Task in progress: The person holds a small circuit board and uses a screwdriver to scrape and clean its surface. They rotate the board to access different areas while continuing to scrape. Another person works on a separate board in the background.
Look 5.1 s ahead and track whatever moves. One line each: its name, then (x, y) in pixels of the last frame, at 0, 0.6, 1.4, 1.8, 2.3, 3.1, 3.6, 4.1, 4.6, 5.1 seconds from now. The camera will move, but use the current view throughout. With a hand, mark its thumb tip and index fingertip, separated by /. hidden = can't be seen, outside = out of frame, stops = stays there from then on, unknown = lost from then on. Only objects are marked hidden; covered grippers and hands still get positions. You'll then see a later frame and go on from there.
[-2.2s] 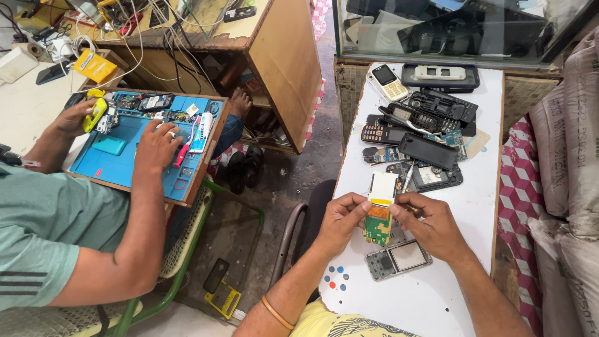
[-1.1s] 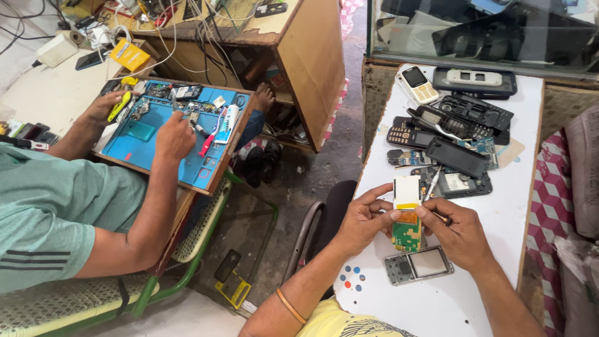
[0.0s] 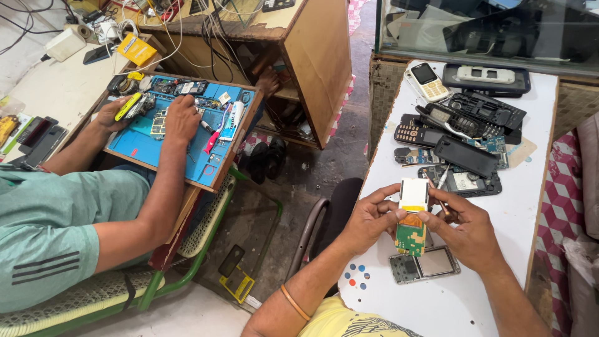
green circuit board with white display: (413, 216) (413, 216) (413, 217) (412, 216) (398, 197) (400, 196) (401, 194) (394, 187) stops
thin copper-colored screwdriver: (437, 197) (442, 202) (440, 202) (439, 202) (443, 197) (442, 201) (459, 192) (450, 206) (435, 210) (435, 213)
left hand: (403, 214)/(404, 187) (403, 214)/(404, 187) (403, 213)/(403, 186) (404, 213)/(402, 189) (388, 194)/(380, 175) (390, 195)/(379, 175) (390, 195)/(379, 173) (388, 193)/(376, 167) stops
right hand: (424, 217)/(427, 193) (424, 217)/(429, 193) (423, 218)/(427, 191) (424, 217)/(427, 192) (433, 209)/(429, 188) (434, 207)/(426, 188) (458, 196)/(448, 180) (448, 207)/(444, 197) (426, 213)/(426, 200) (425, 213)/(424, 200)

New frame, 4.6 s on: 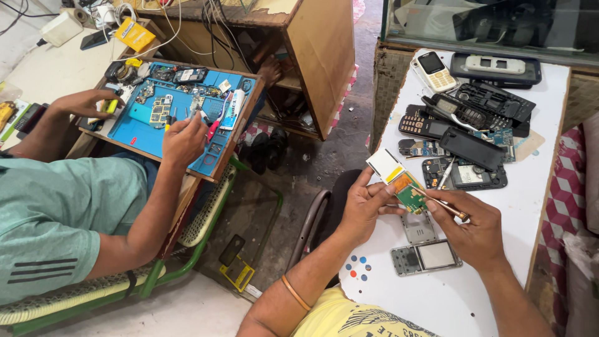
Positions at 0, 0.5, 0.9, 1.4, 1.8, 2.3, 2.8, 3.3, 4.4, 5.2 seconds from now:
green circuit board with white display: (399, 181) (399, 179) (398, 179) (398, 179) (397, 179) (400, 179) (400, 180) (399, 180) (398, 185) (406, 198)
thin copper-colored screwdriver: (440, 203) (440, 206) (434, 212) (432, 211) (436, 207) (433, 210) (442, 205) (431, 205) (444, 196) (448, 186)
left hand: (392, 187)/(386, 161) (390, 184)/(383, 160) (390, 184)/(383, 160) (390, 184)/(380, 159) (390, 185)/(381, 160) (392, 184)/(382, 158) (392, 185)/(382, 159) (392, 185)/(381, 160) (392, 189)/(383, 165) (392, 192)/(400, 181)
right hand: (431, 206)/(431, 193) (430, 206)/(429, 193) (423, 213)/(420, 198) (422, 212)/(419, 196) (428, 206)/(425, 193) (424, 209)/(422, 194) (432, 202)/(431, 188) (428, 206)/(425, 192) (425, 204)/(427, 189) (445, 191)/(446, 198)

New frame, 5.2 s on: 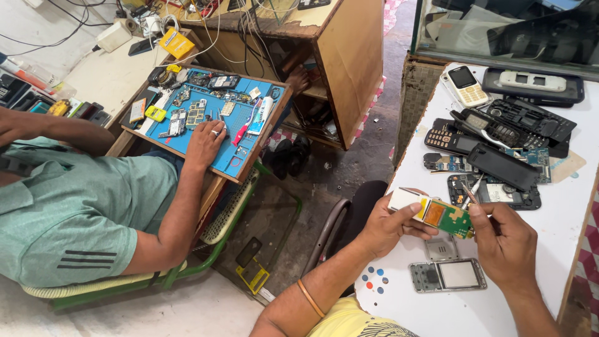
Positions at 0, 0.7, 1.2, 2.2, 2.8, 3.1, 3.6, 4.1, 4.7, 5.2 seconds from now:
green circuit board with white display: (431, 213) (416, 194) (418, 201) (421, 205) stops
thin copper-colored screwdriver: (475, 202) (482, 216) (469, 231) (464, 226) stops
left hand: (417, 205)/(424, 195) (404, 194)/(410, 192) (405, 199)/(409, 194) (412, 202)/(416, 197) stops
right hand: (473, 208)/(473, 214) (457, 232)/(467, 215) (462, 230)/(457, 215) (460, 225)/(453, 213) stops

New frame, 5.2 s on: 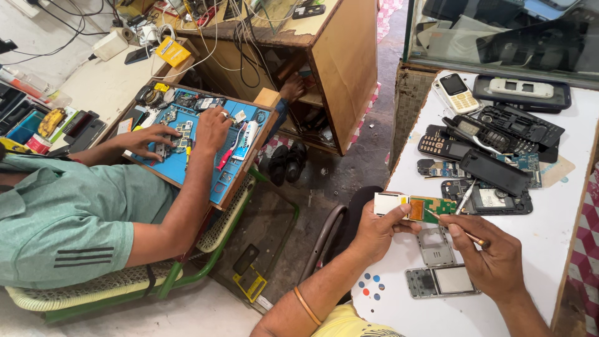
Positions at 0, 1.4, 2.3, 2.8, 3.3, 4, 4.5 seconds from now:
thin copper-colored screwdriver: (457, 228) (455, 228) (457, 234) (479, 223) (482, 220) (485, 219) (487, 218)
right hand: (453, 228)/(447, 217) (453, 227)/(446, 217) (453, 228)/(445, 223) (473, 227)/(466, 212) (476, 225)/(469, 211) (478, 223)/(471, 210) (476, 221)/(474, 202)

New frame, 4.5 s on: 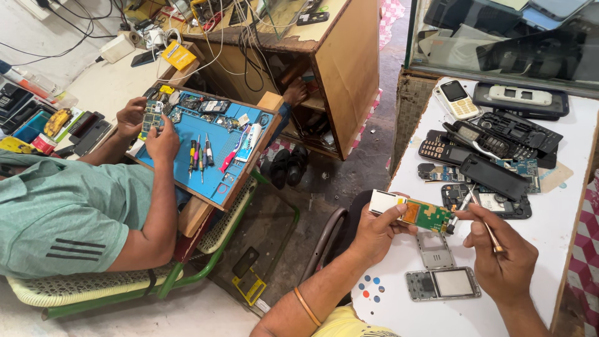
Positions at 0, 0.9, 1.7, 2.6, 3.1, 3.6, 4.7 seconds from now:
thin copper-colored screwdriver: (486, 222) (451, 234) (446, 234) (447, 236) (455, 242) (458, 226) (477, 221)
left hand: (403, 207)/(407, 201) (408, 211)/(408, 199) (408, 211)/(409, 200) (408, 211)/(409, 203) (406, 210)/(408, 198) (414, 221)/(416, 204) (401, 201)/(416, 193)
right hand: (475, 224)/(473, 206) (443, 233)/(437, 220) (440, 236)/(434, 222) (441, 239)/(434, 225) (448, 240)/(437, 229) (446, 226)/(445, 214) (466, 222)/(463, 207)

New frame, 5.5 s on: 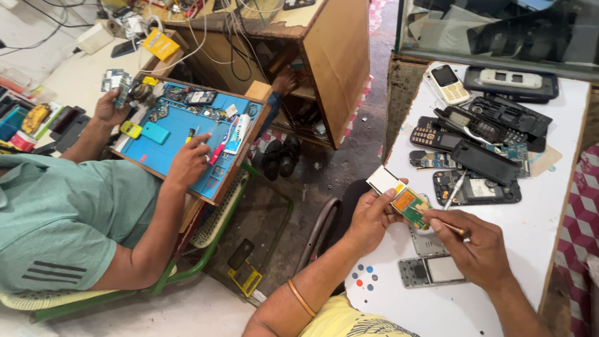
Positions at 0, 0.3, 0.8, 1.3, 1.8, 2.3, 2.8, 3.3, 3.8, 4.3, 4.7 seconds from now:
thin copper-colored screwdriver: (441, 222) (441, 224) (451, 222) (446, 225) (445, 224) (445, 220) (441, 224) (437, 227) (454, 215) (468, 210) (465, 212)
right hand: (436, 223)/(430, 211) (434, 226)/(428, 213) (446, 221)/(439, 210) (439, 226)/(433, 214) (438, 225)/(433, 213) (441, 220)/(434, 209) (436, 225)/(428, 213) (432, 228)/(425, 216) (449, 215)/(445, 203) (460, 211)/(457, 195) (456, 214)/(454, 197)

